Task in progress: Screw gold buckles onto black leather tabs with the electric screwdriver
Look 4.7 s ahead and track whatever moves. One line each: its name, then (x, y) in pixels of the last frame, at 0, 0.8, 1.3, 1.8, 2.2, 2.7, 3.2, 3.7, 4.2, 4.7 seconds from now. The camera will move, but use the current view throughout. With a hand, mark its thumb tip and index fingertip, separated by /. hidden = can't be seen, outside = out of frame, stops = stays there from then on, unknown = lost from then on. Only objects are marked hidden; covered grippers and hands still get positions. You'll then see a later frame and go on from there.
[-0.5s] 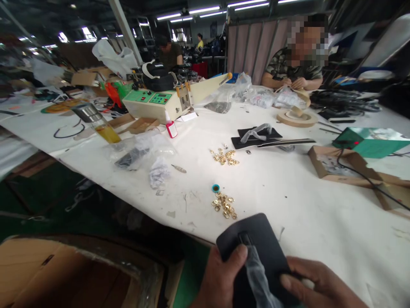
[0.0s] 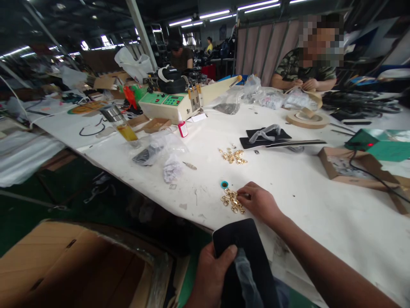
black and beige leather panel with handle: (245, 267) (288, 266) outside outside outside outside outside outside outside outside
gold buckle: hidden (298, 268) outside outside outside hidden hidden hidden hidden hidden
left hand: (238, 245)/(240, 241) (284, 265)/(281, 270) outside outside outside outside outside/(335, 234) (380, 284)/(341, 241) (372, 273)/(349, 241) (354, 283)/(343, 254)
right hand: (239, 197)/(237, 196) (305, 279)/(301, 275) outside outside outside outside outside (400, 297)/(363, 284) (386, 276)/(371, 283) (365, 289)/(375, 306)

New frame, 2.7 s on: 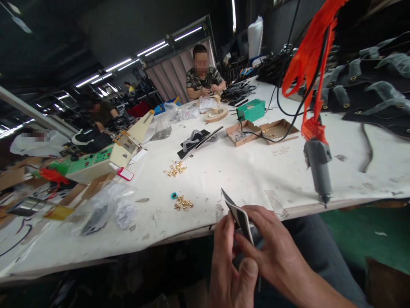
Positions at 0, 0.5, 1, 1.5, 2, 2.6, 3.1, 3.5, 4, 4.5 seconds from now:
black and beige leather panel with handle: (242, 224) (260, 241) (258, 230) (262, 224) (280, 240) (275, 237) (269, 229) (271, 230) (275, 234) (277, 238)
left hand: (243, 261)/(229, 218) (242, 201)/(226, 185) (244, 197)/(235, 186) (246, 193)/(241, 183) (250, 204)/(246, 192) (254, 208)/(253, 197) (255, 209)/(252, 200) (257, 210)/(252, 200) (259, 211)/(252, 201) (260, 211)/(252, 200)
right hand: (241, 234)/(235, 215) (251, 205)/(245, 208) (248, 197)/(246, 202) (248, 190)/(252, 198) (257, 203)/(263, 208) (258, 204)/(263, 207) (268, 164)/(270, 159) (271, 158)/(274, 158) (271, 164)/(273, 166) (255, 187)/(259, 188)

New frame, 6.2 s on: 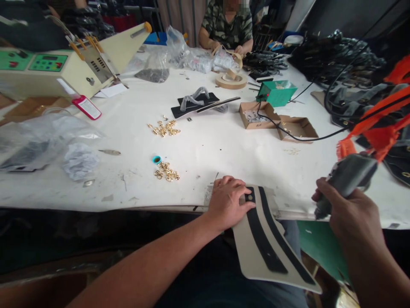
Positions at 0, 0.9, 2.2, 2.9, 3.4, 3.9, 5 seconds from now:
black and beige leather panel with handle: (269, 238) (271, 244) (267, 244) (266, 237) (264, 238) (248, 243) (166, 238)
gray electric screwdriver: (345, 182) hidden (297, 170) (366, 178) (333, 186) stops
left hand: (255, 206)/(251, 195) (257, 205)/(252, 195) (254, 201)/(251, 197) (256, 206)/(252, 194) (257, 207)/(253, 195) (195, 222)/(231, 213) (153, 227)/(169, 217)

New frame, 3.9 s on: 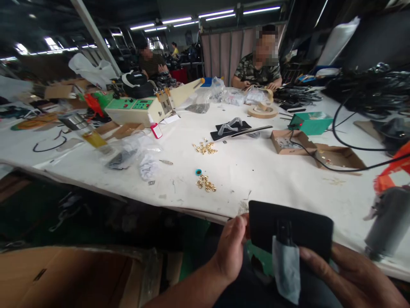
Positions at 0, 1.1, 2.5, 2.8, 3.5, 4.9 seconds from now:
black and beige leather panel with handle: (290, 240) (213, 230) (281, 238) (292, 233) (301, 259) (290, 258)
gold buckle: hidden (234, 189) (276, 212) (282, 210) hidden hidden
small gold screw: hidden hidden hidden hidden (311, 295) (289, 277)
left hand: (245, 213)/(271, 217) (205, 218)/(213, 215) (277, 243)/(276, 217) (276, 234)/(281, 216) (292, 214)/(276, 192) (282, 212)/(281, 203)

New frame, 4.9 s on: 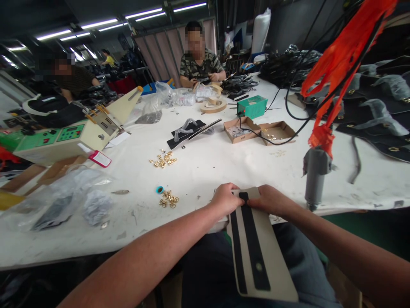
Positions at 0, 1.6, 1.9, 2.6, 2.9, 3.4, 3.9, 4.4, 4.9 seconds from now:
black and beige leather panel with handle: (258, 246) (252, 236) (254, 240) (254, 239) stops
right hand: (249, 202)/(253, 206) (273, 156)/(277, 155) (275, 158)/(276, 160) (271, 169)/(268, 167) (274, 167)/(271, 164) (268, 168)/(268, 169) stops

